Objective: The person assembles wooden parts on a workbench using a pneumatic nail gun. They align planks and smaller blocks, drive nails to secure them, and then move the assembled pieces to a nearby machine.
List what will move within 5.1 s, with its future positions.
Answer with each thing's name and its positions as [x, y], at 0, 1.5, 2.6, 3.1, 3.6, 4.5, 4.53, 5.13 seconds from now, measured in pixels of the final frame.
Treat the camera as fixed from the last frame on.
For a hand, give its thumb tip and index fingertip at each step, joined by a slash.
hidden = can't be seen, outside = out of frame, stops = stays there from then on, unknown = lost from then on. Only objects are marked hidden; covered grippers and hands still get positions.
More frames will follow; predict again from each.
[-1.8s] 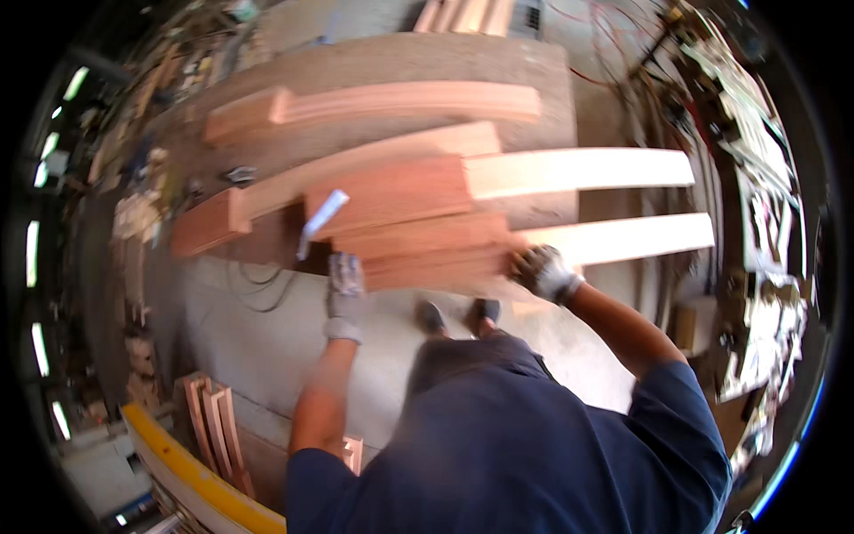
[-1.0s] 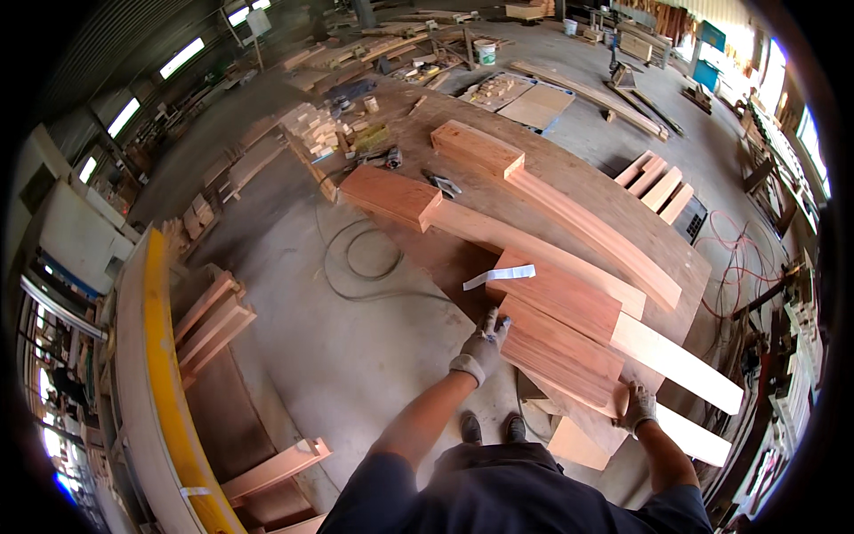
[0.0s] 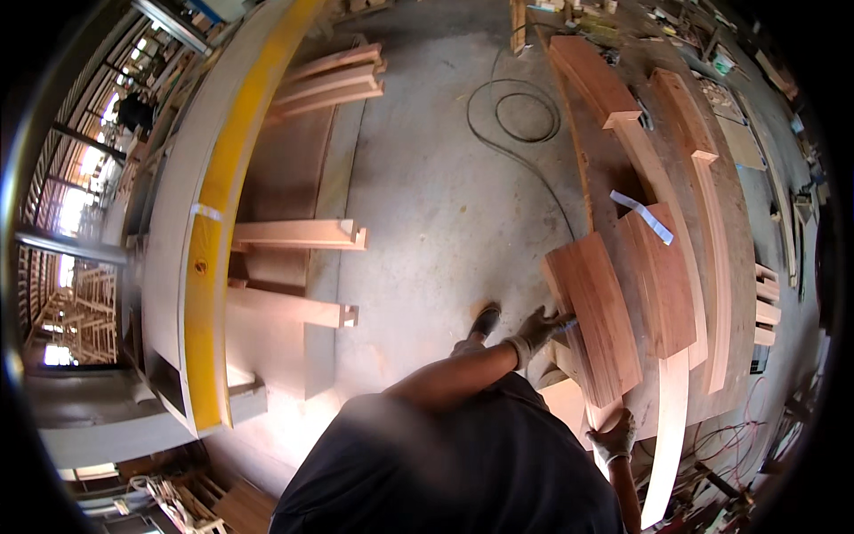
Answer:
long wooden plank with reddish block end: [603, 400] [498, 321] [346, 346] [304, 325] [288, 315] [268, 303] stops
left hand: [571, 317]/[556, 306] [482, 322]/[492, 317] [318, 342]/[325, 331] [286, 322]/[297, 315] [274, 312]/[285, 304] [289, 316]/[297, 318] stops
right hand: [589, 433]/[622, 409] [492, 347]/[515, 326] [555, 426]/[574, 403] [445, 372]/[460, 348] [374, 339]/[391, 325] [330, 327]/[344, 315] [330, 328]/[343, 315] [347, 340]/[337, 305]

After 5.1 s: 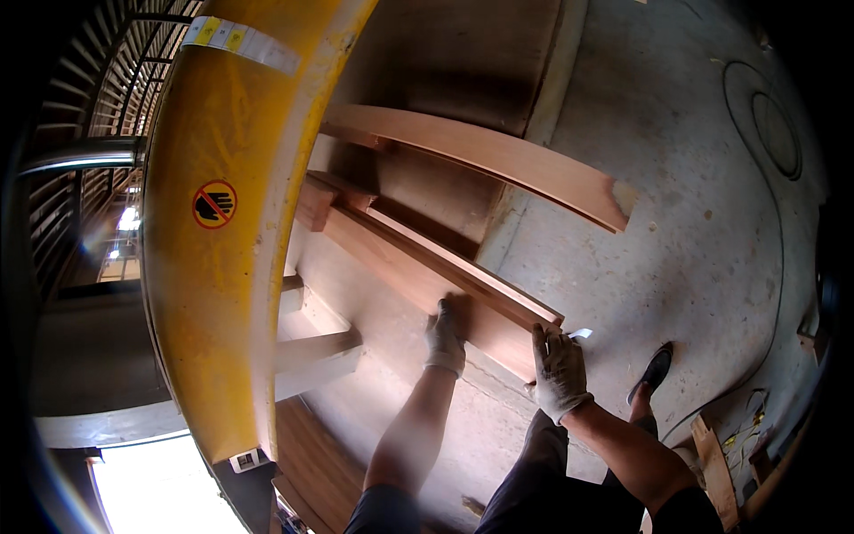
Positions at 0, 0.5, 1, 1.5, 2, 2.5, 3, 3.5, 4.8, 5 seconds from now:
long wooden plank with reddish block end: [404, 270] [404, 271] [404, 269] [402, 262] [403, 262] [401, 262] [402, 261] [406, 261] [353, 241] [353, 241]
left hand: [442, 301]/[449, 296] [443, 306]/[449, 299] [441, 304]/[448, 296] [449, 302]/[449, 297] [452, 303]/[452, 299] [452, 303]/[453, 300] [455, 304]/[456, 301] [458, 303]/[459, 301] [493, 340]/[492, 339] [523, 403]/[519, 408]
right hand: [532, 387]/[541, 329] [534, 386]/[541, 332] [531, 385]/[538, 329] [530, 367]/[539, 317] [530, 368]/[539, 317] [531, 367]/[538, 318] [532, 366]/[541, 318] [536, 364]/[543, 318] [602, 405]/[626, 364] [672, 470]/[689, 453]

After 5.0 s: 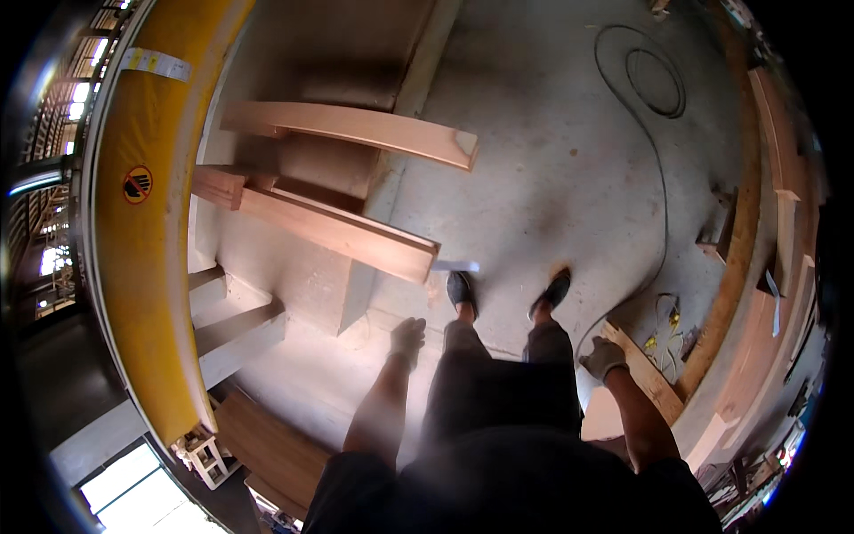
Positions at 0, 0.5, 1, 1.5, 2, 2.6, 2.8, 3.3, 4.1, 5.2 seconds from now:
left hand: [421, 321]/[419, 326] [470, 316]/[472, 322] [477, 243]/[480, 243] [507, 100]/[505, 99] [536, 102]/[536, 100] [520, 14]/[519, 16] outside outside/[547, 1] outside outside
right hand: [578, 356]/[592, 341] [616, 346]/[619, 346] [646, 269]/[651, 272] [659, 203]/[660, 218] [671, 79]/[673, 88] [666, 34]/[671, 46] [659, 9]/[665, 20] outside unknown

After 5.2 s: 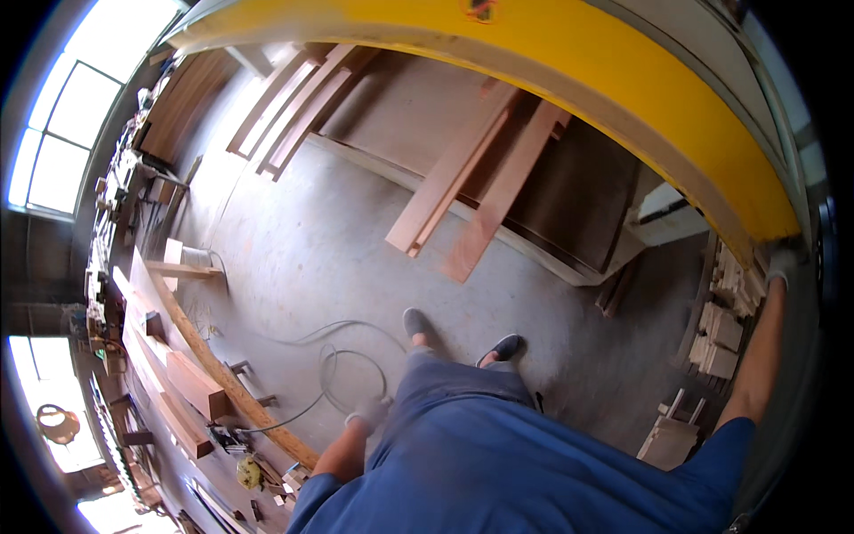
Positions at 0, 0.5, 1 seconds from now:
left hand: [390, 398]/[390, 399] [342, 363]/[343, 361] [323, 362]/[325, 365]
right hand: [784, 233]/[784, 232] [511, 330]/[516, 335] [390, 216]/[394, 217]

